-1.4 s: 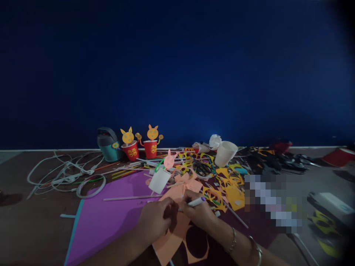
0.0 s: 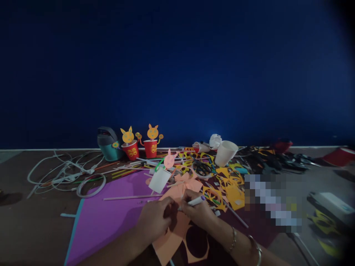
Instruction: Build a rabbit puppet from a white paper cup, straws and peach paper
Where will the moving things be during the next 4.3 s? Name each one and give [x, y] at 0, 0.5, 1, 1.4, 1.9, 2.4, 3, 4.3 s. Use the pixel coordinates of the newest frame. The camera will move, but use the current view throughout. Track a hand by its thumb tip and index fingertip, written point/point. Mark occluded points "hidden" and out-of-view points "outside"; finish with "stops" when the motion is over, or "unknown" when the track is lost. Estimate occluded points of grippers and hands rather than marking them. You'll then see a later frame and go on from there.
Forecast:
white marker with purple end: [193, 202] [193, 202] [192, 202] [192, 203] [192, 203] [193, 203] [193, 203] [200, 191]
left hand: [169, 217]/[174, 210] [169, 215]/[174, 210] [169, 215]/[174, 210] [169, 216]/[174, 210] [169, 216]/[174, 210] [169, 217]/[174, 210] [168, 216]/[173, 210] [167, 215]/[173, 199]
right hand: [184, 202]/[187, 207] [184, 203]/[187, 207] [182, 202]/[185, 206] [183, 203]/[186, 208] [183, 203]/[186, 207] [184, 204]/[188, 207] [185, 207]/[187, 208] [191, 185]/[196, 194]

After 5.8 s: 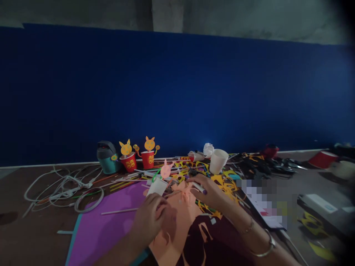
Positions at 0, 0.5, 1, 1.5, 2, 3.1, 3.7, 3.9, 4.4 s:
white marker with purple end: [196, 185] hidden hidden hidden [210, 211] stops
peach paper sheet: [176, 225] [179, 226] [180, 224] [174, 213] stops
thin white tape roll: hidden hidden hidden hidden [197, 177] [199, 172] [178, 169] [180, 168] [180, 172]
small peach paper paw cutout: hidden hidden hidden hidden [163, 204] [169, 199] hidden hidden hidden
left hand: [164, 208]/[168, 205] [168, 225]/[175, 223] [169, 224]/[172, 225] [168, 211]/[171, 211] [165, 204]/[167, 204] [171, 205]/[174, 204] [172, 175]/[174, 173] [171, 174]/[172, 171] [171, 176]/[173, 177]
right hand: [193, 190]/[187, 183] [204, 209]/[196, 197] [210, 199]/[201, 191] [212, 195]/[205, 194] [207, 201]/[204, 201] [202, 173]/[201, 174] [180, 179]/[177, 179] stops

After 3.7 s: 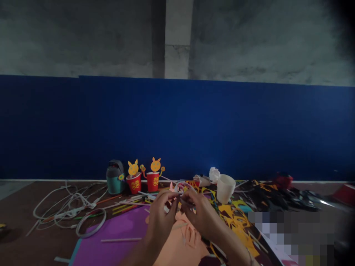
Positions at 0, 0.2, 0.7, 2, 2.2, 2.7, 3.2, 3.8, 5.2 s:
small peach paper paw cutout: hidden hidden hidden [174, 190] [174, 191] [181, 191] [181, 194] stops
left hand: [177, 199]/[180, 197] [177, 198]/[178, 195] [177, 200]/[178, 201] [175, 192]/[173, 199] [177, 195]/[175, 203] [174, 194]/[180, 193] [180, 201]/[181, 197] [180, 199]/[179, 204] [180, 200]/[177, 206]
right hand: [185, 204]/[183, 203] [186, 205]/[183, 204] [185, 206]/[183, 205] [196, 200]/[195, 203] [199, 201]/[199, 204] [192, 192]/[190, 195] [187, 196]/[187, 191] [182, 196]/[182, 199] [182, 195]/[182, 200]

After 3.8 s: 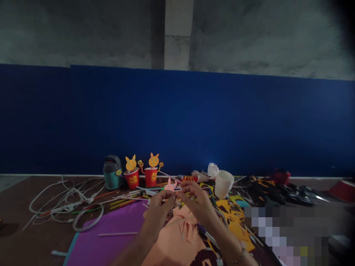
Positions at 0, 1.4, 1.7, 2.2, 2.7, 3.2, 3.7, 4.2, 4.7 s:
right hand: [180, 193]/[180, 196] [179, 192]/[180, 197] [180, 191]/[179, 198] [180, 196]/[176, 198] [180, 197]/[177, 201] [180, 196]/[178, 202] [180, 197]/[177, 201] [181, 196]/[178, 200] [185, 198]/[183, 194]

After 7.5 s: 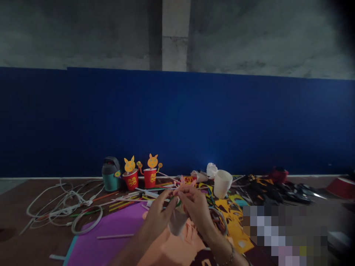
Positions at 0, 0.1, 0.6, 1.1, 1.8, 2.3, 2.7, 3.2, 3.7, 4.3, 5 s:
white cup puppet with peach rabbit head: [177, 221] [178, 222] [171, 221] [171, 213] [176, 203] [166, 204] [162, 204] [162, 211] [163, 213] [153, 205] [153, 205]
small peach paper paw cutout: [176, 192] [174, 192] [166, 191] [162, 186] [166, 179] [159, 181] [157, 183] [165, 187] hidden hidden hidden
left hand: [176, 198]/[179, 193] [176, 196]/[179, 195] [169, 189]/[172, 194] [164, 184]/[166, 188] [173, 201]/[170, 189] [168, 203]/[162, 189] [162, 203]/[155, 186] [163, 200]/[157, 183] [166, 192]/[166, 189] [147, 210]/[151, 206] [145, 212]/[150, 208]
right hand: [178, 191]/[177, 194] [177, 192]/[176, 197] [188, 191]/[187, 186] unknown

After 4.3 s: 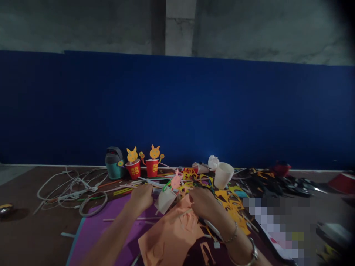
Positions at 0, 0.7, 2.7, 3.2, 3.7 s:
left hand: [150, 197]/[153, 193] [147, 199]/[152, 196] [169, 198]/[176, 195] [176, 195]/[173, 200] [177, 188]/[176, 191]
right hand: [197, 202]/[192, 201] [198, 203]/[195, 201] [186, 210]/[182, 206] [197, 184]/[195, 188] [207, 191]/[203, 184]

